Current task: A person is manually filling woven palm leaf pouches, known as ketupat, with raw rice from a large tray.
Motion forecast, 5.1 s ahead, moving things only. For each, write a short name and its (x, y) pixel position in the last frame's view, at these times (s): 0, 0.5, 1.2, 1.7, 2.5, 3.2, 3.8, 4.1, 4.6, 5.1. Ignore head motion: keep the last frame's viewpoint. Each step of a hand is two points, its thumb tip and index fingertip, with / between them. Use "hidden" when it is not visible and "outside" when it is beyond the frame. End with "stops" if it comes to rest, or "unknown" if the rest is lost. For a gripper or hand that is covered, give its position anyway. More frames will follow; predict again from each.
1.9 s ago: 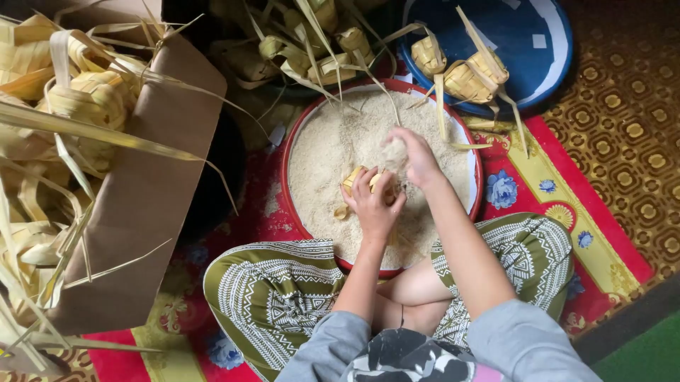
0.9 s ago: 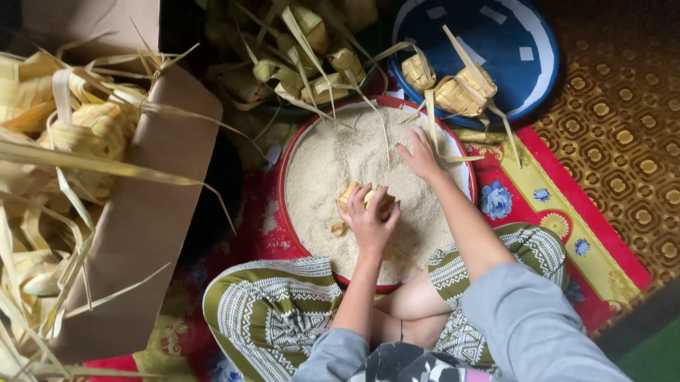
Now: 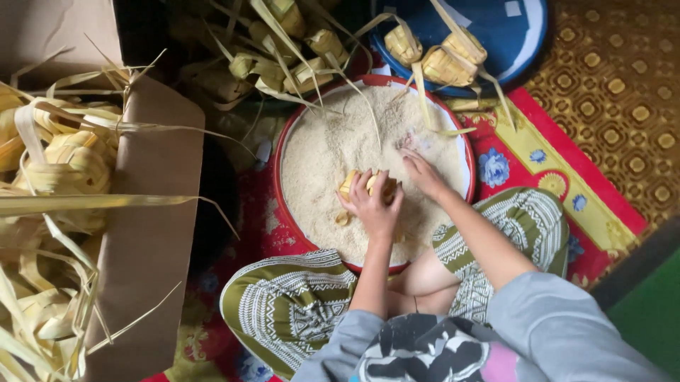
right hand: (402, 158)/(397, 153) (413, 167)/(413, 167) (398, 163)/(400, 165) (428, 134)/(422, 150) (412, 139)/(404, 151) (387, 177)/(381, 173) (417, 151)/(409, 158) (416, 122)/(416, 142) (395, 174)/(403, 182) (401, 124)/(396, 140)

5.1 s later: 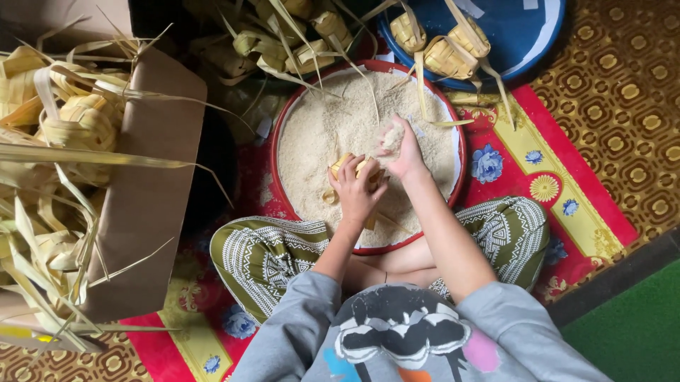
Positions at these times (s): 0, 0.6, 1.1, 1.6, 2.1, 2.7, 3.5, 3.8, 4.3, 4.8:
right hand: (392, 113)/(386, 128) (385, 153)/(394, 159) (394, 116)/(390, 132) (392, 175)/(403, 179) (413, 135)/(393, 141) (376, 158)/(369, 141) (396, 143)/(397, 151) (412, 120)/(409, 141) (380, 152)/(388, 135) (407, 136)/(396, 140)

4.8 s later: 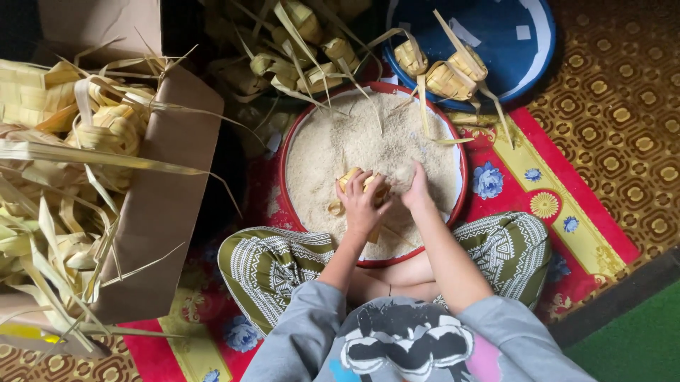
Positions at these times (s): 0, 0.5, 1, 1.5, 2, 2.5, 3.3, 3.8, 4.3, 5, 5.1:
right hand: (411, 156)/(400, 160) (383, 143)/(381, 146) (385, 175)/(396, 182) (412, 144)/(400, 151) (379, 139)/(385, 133) (385, 176)/(394, 170) (384, 151)/(392, 155) (400, 167)/(393, 176) (413, 134)/(406, 151) (405, 155)/(405, 162) (415, 147)/(405, 155)

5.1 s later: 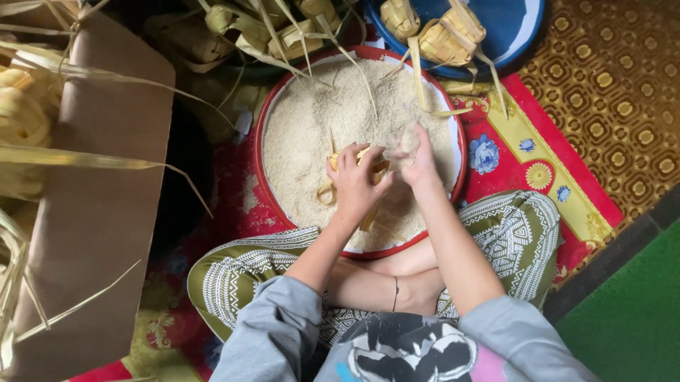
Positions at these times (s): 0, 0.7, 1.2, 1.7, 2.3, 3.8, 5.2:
left hand: (392, 176)/(382, 149) (394, 177)/(383, 150) (393, 176)/(383, 150) (394, 175)/(382, 151) (395, 175)/(384, 149) (398, 186)/(393, 163) (393, 172)/(381, 152)
right hand: (413, 120)/(400, 130) (399, 153)/(414, 161) (411, 134)/(397, 137) (414, 93)/(407, 114) (392, 133)/(391, 142) (406, 136)/(389, 141) (396, 138)/(397, 147)

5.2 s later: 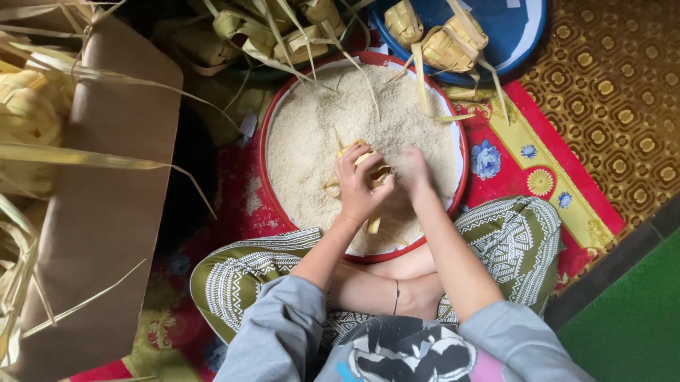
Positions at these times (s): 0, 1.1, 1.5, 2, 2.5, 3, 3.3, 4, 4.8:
right hand: (396, 143)/(397, 152) (391, 172)/(390, 164) (423, 114)/(417, 133) (391, 150)/(408, 154) (407, 137)/(383, 145) (419, 100)/(416, 120) (379, 126)/(380, 121) (430, 111)/(424, 131) (400, 172)/(408, 166)

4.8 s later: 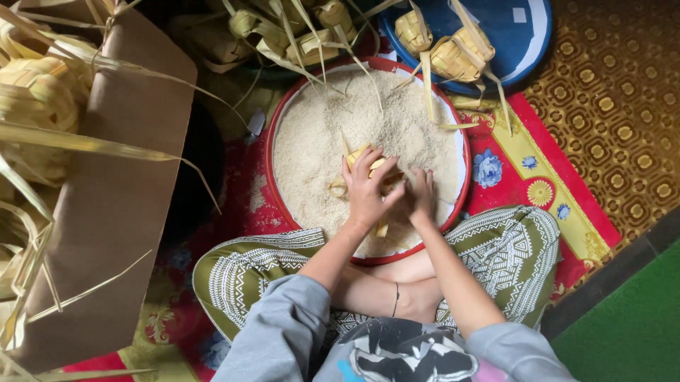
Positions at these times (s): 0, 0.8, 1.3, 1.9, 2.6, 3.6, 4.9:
right hand: (405, 178)/(412, 172) (426, 125)/(412, 143) (408, 162)/(403, 161) (384, 159)/(390, 127) (376, 156)/(386, 133) (427, 154)/(421, 147) (423, 152)/(425, 151)

